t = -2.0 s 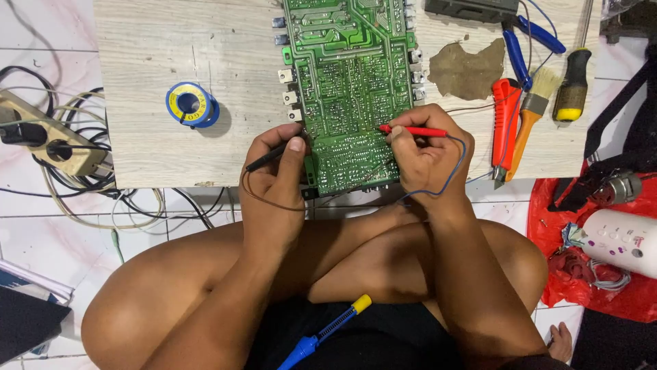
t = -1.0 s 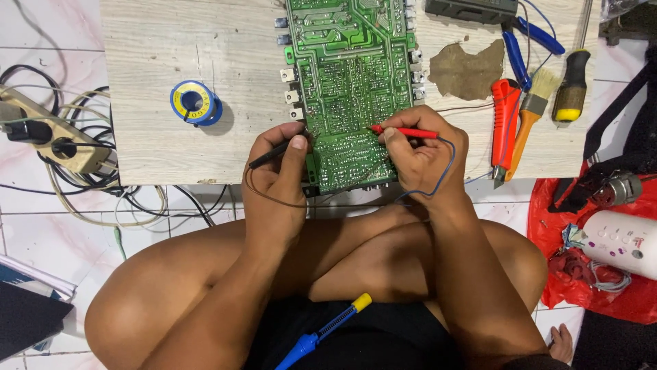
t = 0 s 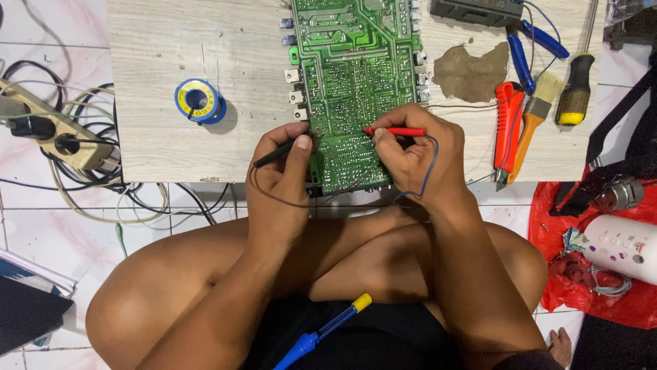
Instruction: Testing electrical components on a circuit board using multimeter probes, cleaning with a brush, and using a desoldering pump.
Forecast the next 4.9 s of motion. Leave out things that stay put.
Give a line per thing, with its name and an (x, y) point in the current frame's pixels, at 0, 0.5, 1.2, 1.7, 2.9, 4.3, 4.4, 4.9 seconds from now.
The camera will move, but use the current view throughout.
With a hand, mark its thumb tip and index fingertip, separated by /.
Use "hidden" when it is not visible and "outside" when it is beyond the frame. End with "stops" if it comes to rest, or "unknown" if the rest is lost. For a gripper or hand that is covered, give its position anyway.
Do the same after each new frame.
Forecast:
red multimeter probe: (396, 132) (385, 107) (384, 99) (381, 103) (397, 112) (389, 123) stops
right hand: (383, 136)/(381, 131) (374, 115)/(375, 122) (369, 98)/(372, 104) (367, 101)/(365, 118) (378, 108)/(375, 109) (367, 120)/(365, 123) (366, 121)/(364, 123) (361, 120)/(361, 122)

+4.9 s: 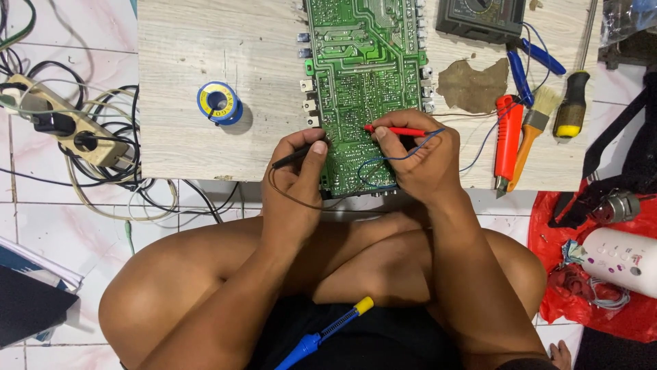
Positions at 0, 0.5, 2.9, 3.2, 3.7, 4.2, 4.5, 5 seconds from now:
red multimeter probe: (396, 131) (396, 130) (586, 213) (586, 210) (566, 198) (568, 311) (447, 270) (427, 191)
black multimeter probe: (294, 155) (292, 154) (566, 187) (563, 181) (541, 174) (512, 310) (432, 249) (342, 180)
left hand: (325, 144)/(325, 133) (322, 142)/(322, 133) (274, 356)/(268, 343) (373, 245)/(369, 232) (442, 214)/(448, 206) (241, 290)/(252, 275) (425, 299)/(456, 256) (361, 178)/(364, 152)
right hand: (373, 126)/(373, 128) (376, 125)/(374, 128) (539, 203)/(561, 191) (540, 202)/(561, 190) (522, 192)/(540, 180) (512, 306)/(525, 296) (413, 282)/(433, 264) (414, 190)/(421, 174)

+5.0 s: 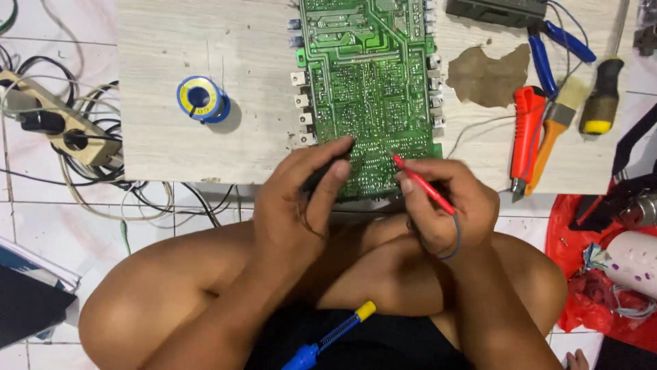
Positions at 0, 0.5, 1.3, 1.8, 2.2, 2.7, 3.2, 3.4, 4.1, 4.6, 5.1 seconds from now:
red multimeter probe: (423, 184) (423, 187) (406, 189) (411, 191) (415, 185) (417, 181) (432, 176) stops
left hand: (343, 169)/(347, 141) (350, 172)/(350, 146) (352, 177)/(353, 150) (352, 177)/(352, 152) (349, 176)/(351, 151) (348, 176)/(349, 152) (350, 180)/(351, 154) stops
right hand: (408, 183)/(416, 165) (406, 187)/(407, 178) (394, 186)/(396, 175) (399, 188)/(399, 180) (400, 184)/(403, 176) (407, 181)/(406, 173) (418, 173)/(418, 164) (416, 173)/(415, 164) (416, 169)/(409, 167) (415, 168)/(407, 166) (420, 167)/(413, 165)

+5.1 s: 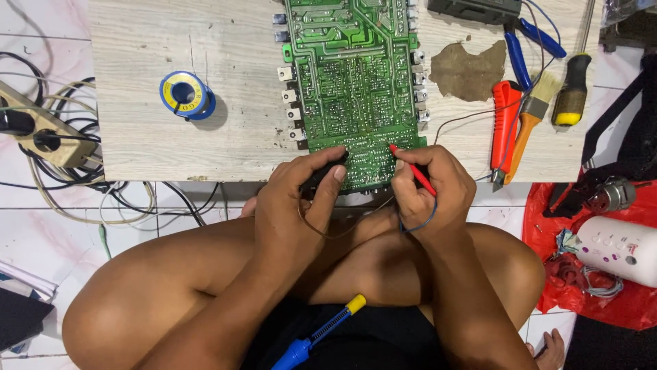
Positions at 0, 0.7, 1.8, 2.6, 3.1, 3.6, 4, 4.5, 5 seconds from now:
red multimeter probe: (414, 171) (458, 155) (422, 173) (419, 175) (418, 174) (417, 176) (415, 176) (413, 167) (406, 162)
black multimeter probe: (321, 173) (325, 165) (320, 132) (319, 133) (320, 135) (319, 133) (327, 135) (291, 124) (293, 155)
green circuit board: (351, 79) (351, 79) (351, 79) (351, 79) (351, 79) (351, 79) (351, 79) (347, 66) (352, 61)
left hand: (341, 169)/(344, 148) (343, 163)/(335, 151) (349, 182)/(341, 140) (350, 182)/(340, 141) (350, 184)/(341, 143) (349, 188)/(342, 140) (338, 191)/(348, 143) (335, 178)/(312, 132) (336, 181)/(297, 130)
right hand: (405, 161)/(399, 159) (445, 150)/(441, 139) (403, 172)/(399, 172) (400, 174)/(397, 175) (398, 173)/(394, 171) (399, 174)/(394, 174) (397, 174)/(394, 174) (390, 165)/(387, 161) (387, 163)/(385, 158)

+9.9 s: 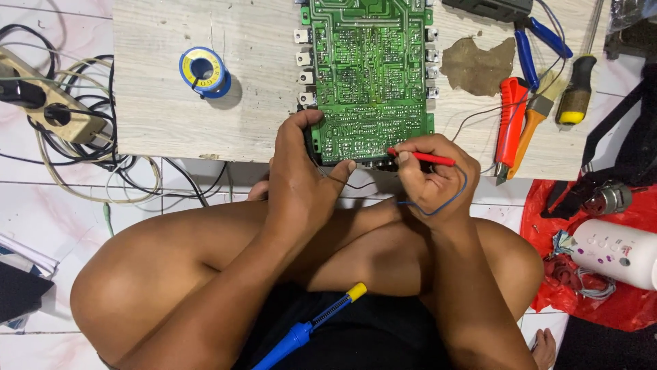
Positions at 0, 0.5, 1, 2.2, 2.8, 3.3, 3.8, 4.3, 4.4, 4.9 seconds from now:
red multimeter probe: (422, 157) (425, 156) (439, 151) (429, 157) (444, 155) (437, 155) (441, 151) stops
right hand: (402, 154)/(398, 155) (406, 154)/(402, 155) (419, 147)/(413, 148) (409, 152)/(404, 152) (421, 147)/(416, 145) (416, 151)/(411, 150) (422, 146)/(416, 146) stops

